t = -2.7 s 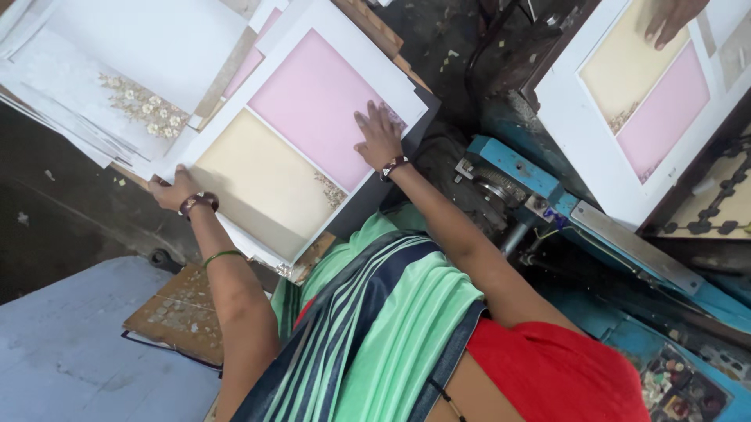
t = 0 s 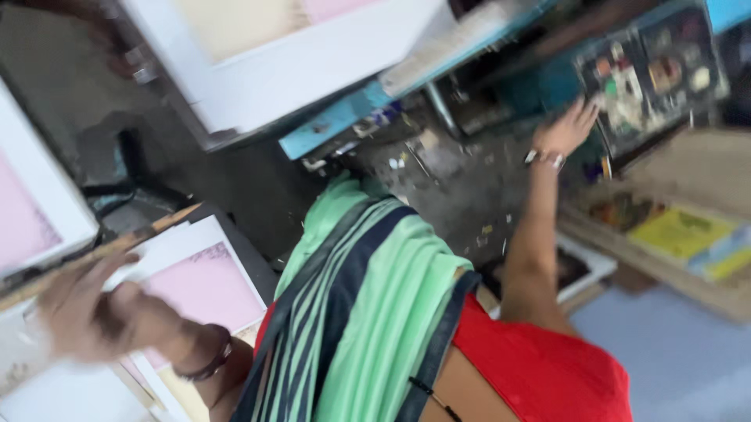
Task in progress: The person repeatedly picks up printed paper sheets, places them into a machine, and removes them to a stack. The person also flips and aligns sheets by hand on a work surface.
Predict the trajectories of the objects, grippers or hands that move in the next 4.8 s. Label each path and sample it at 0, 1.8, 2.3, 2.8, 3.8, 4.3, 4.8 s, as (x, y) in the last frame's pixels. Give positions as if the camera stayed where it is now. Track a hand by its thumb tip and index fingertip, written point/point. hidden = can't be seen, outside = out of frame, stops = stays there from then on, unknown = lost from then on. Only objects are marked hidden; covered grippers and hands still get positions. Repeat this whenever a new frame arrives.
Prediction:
pink and cream printed sheet: (282, 35) hidden hidden hidden (118, 274) (164, 371) (165, 358)
left hand: (122, 270)/(100, 260) (194, 75)/(174, 61) (192, 49)/(175, 35) outside unknown

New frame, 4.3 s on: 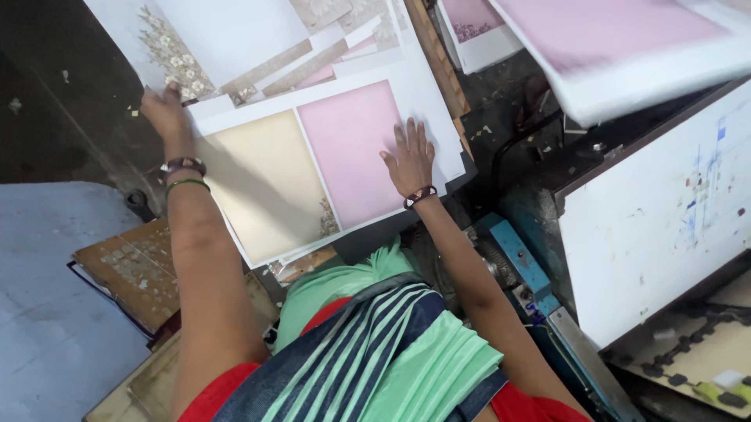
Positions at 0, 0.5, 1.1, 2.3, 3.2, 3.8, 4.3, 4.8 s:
pink and cream printed sheet: (276, 94) (277, 87) (287, 78) (298, 64) stops
pink and cream printed sheet: (628, 41) (628, 41) (628, 41) (628, 41) hidden hidden hidden (652, 205)
left hand: (169, 61)/(157, 62) (190, 65)/(159, 78) (168, 52)/(107, 40) (431, 172)/(449, 153) (468, 183)/(485, 164) (515, 204)/(538, 187) (620, 176)/(640, 158) (618, 101)/(614, 79)
right hand: (382, 154)/(397, 125) (389, 155)/(396, 121) (414, 168)/(414, 162) outside (524, 313)/(526, 313) (612, 307)/(617, 306) unknown

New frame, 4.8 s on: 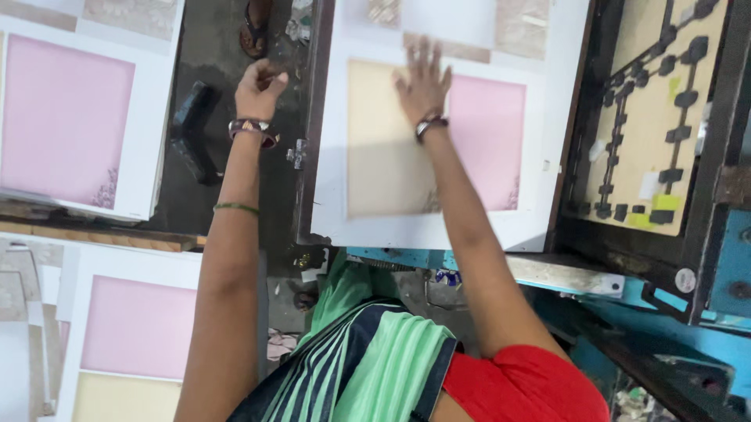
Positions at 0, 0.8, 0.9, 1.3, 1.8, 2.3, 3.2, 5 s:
pink and cream printed sheet: (448, 76) (90, 330) (79, 349) (93, 339) (74, 342) (96, 312) stops
right hand: (382, 65)/(403, 24) (148, 307)/(119, 274) (153, 312)/(123, 281) (225, 303)/(198, 280) (222, 301)/(206, 290) (307, 273)/(305, 271) unknown

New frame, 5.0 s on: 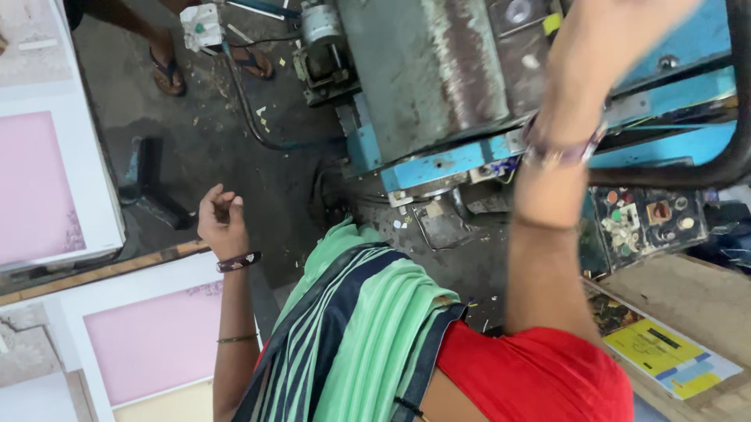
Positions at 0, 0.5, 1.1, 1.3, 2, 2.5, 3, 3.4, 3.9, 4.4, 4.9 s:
pink and cream printed sheet: hidden hidden (156, 203) (110, 337) (145, 384) (138, 392) (125, 392) (115, 393) (108, 382) stops
left hand: (237, 199)/(221, 186) (202, 123)/(193, 118) (47, 270)/(35, 266) outside outside outside outside outside outside (222, 282)/(212, 272) (229, 313)/(217, 305)

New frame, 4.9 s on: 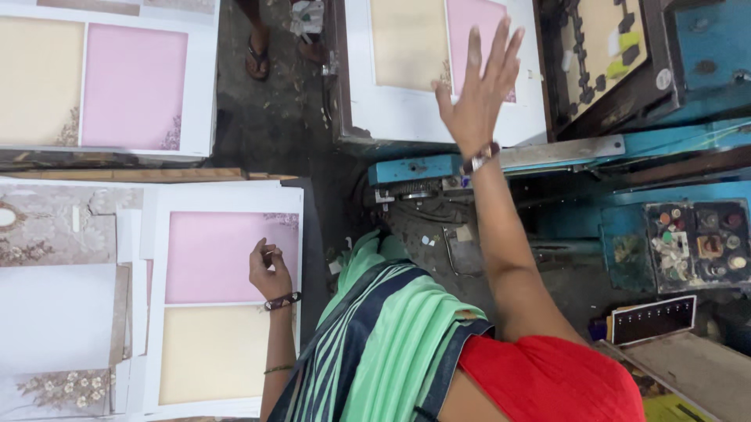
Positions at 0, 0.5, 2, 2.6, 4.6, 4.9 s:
pink and cream printed sheet: (440, 53) (440, 53) (440, 53) (440, 53) (445, 36) (418, 26)
left hand: (272, 251)/(264, 239) (273, 260)/(263, 248) (289, 199)/(282, 183) (315, 205)/(309, 185) (291, 98)/(279, 87) (293, 47)/(281, 40)
right hand: (433, 76)/(474, 30) (331, 189)/(330, 186) (613, 239)/(655, 240) (619, 244)/(658, 237) outside (378, 9)/outside

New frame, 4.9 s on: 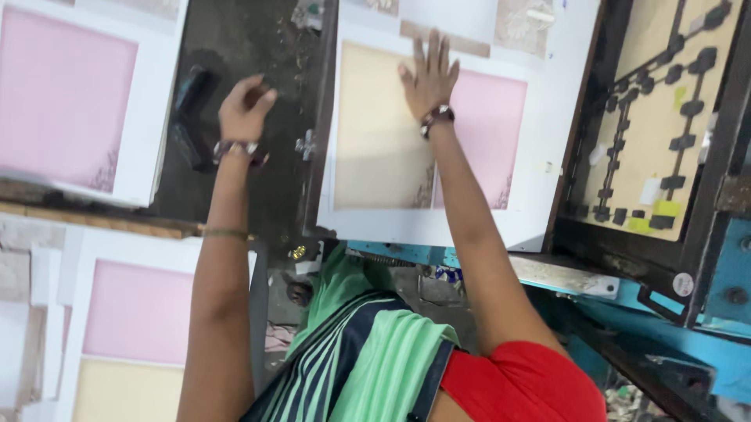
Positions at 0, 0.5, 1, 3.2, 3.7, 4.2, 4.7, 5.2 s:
pink and cream printed sheet: (440, 70) (317, 151) (137, 323) (154, 341) stops
left hand: (277, 86)/(265, 70) (207, 142)/(194, 131) (44, 400)/(25, 402) (272, 347)/(258, 333) (305, 360)/(297, 354) (278, 389)/(264, 384) outside outside
right hand: (393, 56)/(414, 19) (273, 172)/(282, 134) (177, 281)/(165, 247) (568, 368)/(599, 375) (593, 345)/(635, 351) (463, 312)/(487, 304) (213, 391)/(193, 369) (211, 390)/(190, 356)

